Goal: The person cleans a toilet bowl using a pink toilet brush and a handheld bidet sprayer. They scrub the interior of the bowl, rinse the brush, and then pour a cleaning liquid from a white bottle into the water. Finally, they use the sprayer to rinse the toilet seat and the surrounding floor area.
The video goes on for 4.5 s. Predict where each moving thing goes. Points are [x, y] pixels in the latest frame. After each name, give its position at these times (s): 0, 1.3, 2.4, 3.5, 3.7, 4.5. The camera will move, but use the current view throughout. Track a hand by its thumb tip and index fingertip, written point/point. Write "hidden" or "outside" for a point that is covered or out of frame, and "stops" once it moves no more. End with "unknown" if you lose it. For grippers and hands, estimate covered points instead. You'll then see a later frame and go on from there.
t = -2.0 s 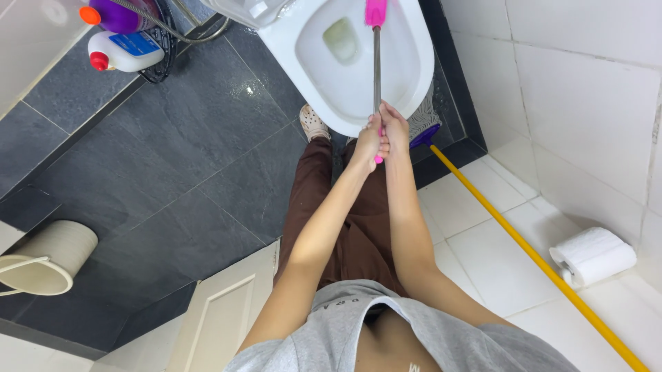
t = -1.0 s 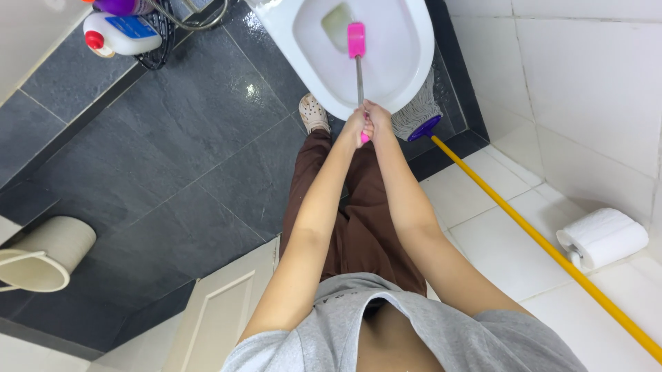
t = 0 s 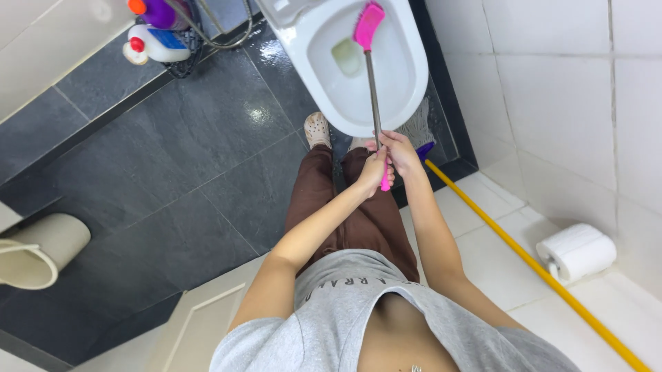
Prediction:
pink toilet brush: [373, 93] [292, 30] [258, 65] [264, 69] [272, 61] [323, 94]
chrome bidet sprayer with hose: hidden outside outside outside [276, 32] [328, 105]
left hand: [384, 146]/[388, 160] [252, 90]/[246, 108] [250, 81]/[248, 101] [253, 90]/[249, 108] [254, 94]/[250, 111] [280, 144]/[272, 153]
right hand: [382, 134]/[374, 134] outside outside outside [291, 20]/[279, 28] [356, 104]/[330, 106]

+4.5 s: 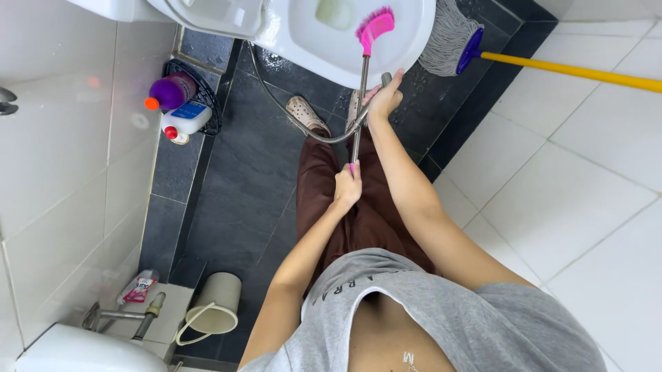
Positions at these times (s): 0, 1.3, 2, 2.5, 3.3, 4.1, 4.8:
pink toilet brush: [363, 83] [336, 90] [336, 92] [349, 91] [347, 88] [351, 100] [350, 100]
chrome bidet sprayer with hose: [376, 93] [368, 98] [370, 96] [375, 101] [353, 113] [363, 122] [365, 120]
left hand: [356, 162]/[355, 173] [347, 153]/[346, 163] [344, 158]/[338, 166] [346, 154]/[340, 161] [347, 132]/[336, 126] [352, 134]/[339, 136] [353, 133]/[342, 134]
right hand: [405, 69]/[379, 92] [394, 71]/[369, 96] [396, 73]/[369, 95] [404, 82]/[375, 102] [350, 93]/[346, 107] [369, 112]/[359, 130] [371, 108]/[362, 126]

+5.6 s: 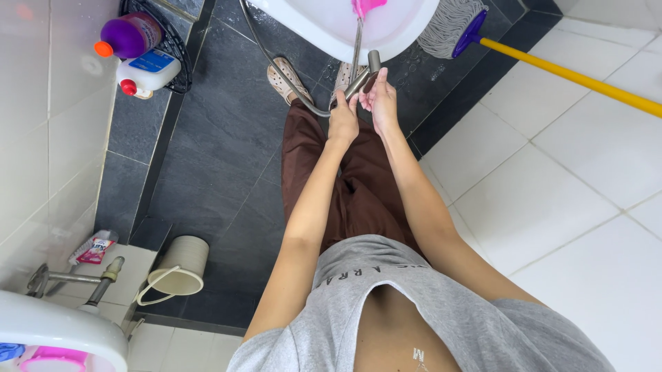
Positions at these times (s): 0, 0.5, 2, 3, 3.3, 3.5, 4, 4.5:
pink toilet brush: [357, 50] [361, 52] hidden [268, 23] [347, 5] outside outside outside
chrome bidet sprayer with hose: [363, 75] [363, 74] outside outside stops
left hand: [354, 96]/[342, 92] [355, 96]/[342, 90] [318, 59]/[305, 61] [293, 67]/[297, 82] [343, 66]/[341, 79] outside outside outside
right hand: [387, 68]/[372, 93] [361, 83]/[360, 86] outside [313, 71]/[283, 45] [352, 68]/[329, 49] outside outside outside

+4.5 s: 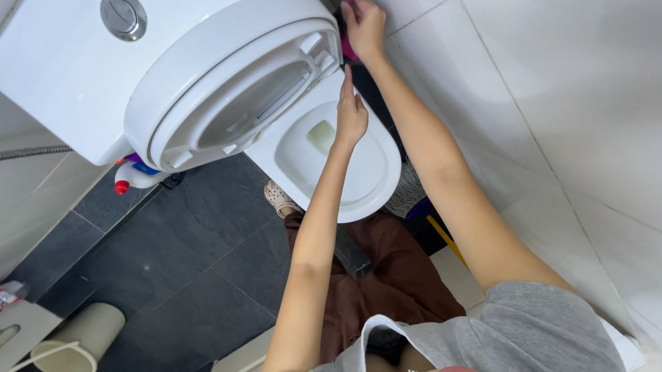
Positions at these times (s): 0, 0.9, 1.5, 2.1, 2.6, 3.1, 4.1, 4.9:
pink toilet brush: [349, 36] [313, 41] stops
white cleaner bottle with blue label: [143, 173] [143, 173] [143, 173] [143, 173] [143, 173] [143, 173] [143, 173] [66, 113]
red bottle cap: [121, 187] [121, 187] [121, 187] [121, 187] [121, 187] [121, 187] [121, 187] [88, 112]
left hand: [355, 99]/[346, 65] [344, 198]/[328, 171] [225, 343]/[195, 339] outside outside outside [85, 173]/[76, 164] [102, 111]/[79, 97]
right hand: [345, 2]/[346, 3] [337, 161]/[336, 148] [200, 329]/[186, 309] outside outside outside [83, 188]/[78, 174] [96, 116]/[84, 104]

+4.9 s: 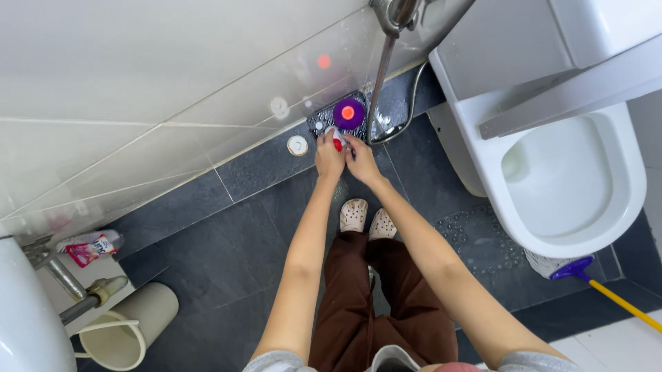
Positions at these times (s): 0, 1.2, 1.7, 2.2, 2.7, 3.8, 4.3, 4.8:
white cleaner bottle with blue label: [335, 138] outside outside outside outside outside outside outside
red bottle cap: [337, 145] [378, 245] [514, 278] [610, 293] [615, 249] [574, 254] hidden hidden
left hand: [345, 148]/[331, 128] outside/[488, 365] outside outside outside outside outside outside
right hand: [347, 151]/[343, 135] outside/[483, 313] outside outside outside outside outside outside

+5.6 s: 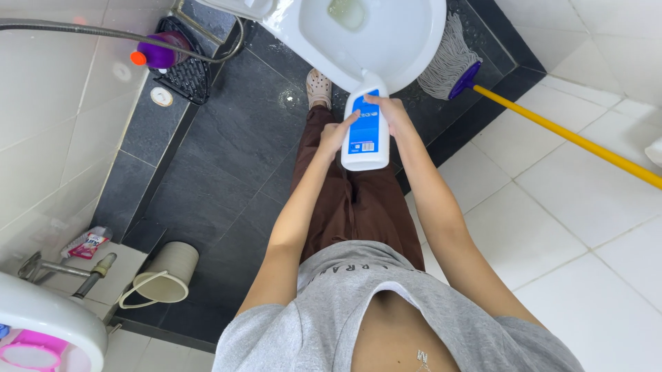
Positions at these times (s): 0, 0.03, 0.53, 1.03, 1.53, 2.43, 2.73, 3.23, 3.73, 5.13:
white cleaner bottle with blue label: [366, 124] [370, 125] [414, 105] [395, 95] [392, 135] [414, 107] [400, 119] [419, 122] [435, 143] [319, 206]
red bottle cap: hidden hidden hidden hidden hidden hidden [370, 118] [390, 112] [401, 189] [281, 275]
left hand: [358, 114]/[354, 132] [361, 116]/[357, 134] [410, 93]/[402, 104] [387, 84]/[384, 96] [385, 126]/[380, 142] [406, 97]/[398, 111] [390, 116]/[377, 119] [403, 131]/[401, 100] [415, 212]/[409, 178] [296, 289]/[277, 266]
right hand: [367, 97]/[370, 103] [370, 100]/[373, 106] [423, 76]/[424, 82] [401, 66]/[402, 69] [394, 109]/[396, 114] [423, 79]/[423, 83] [404, 97]/[408, 96] [410, 139]/[424, 112] [415, 155]/[433, 130] [318, 212]/[296, 196]

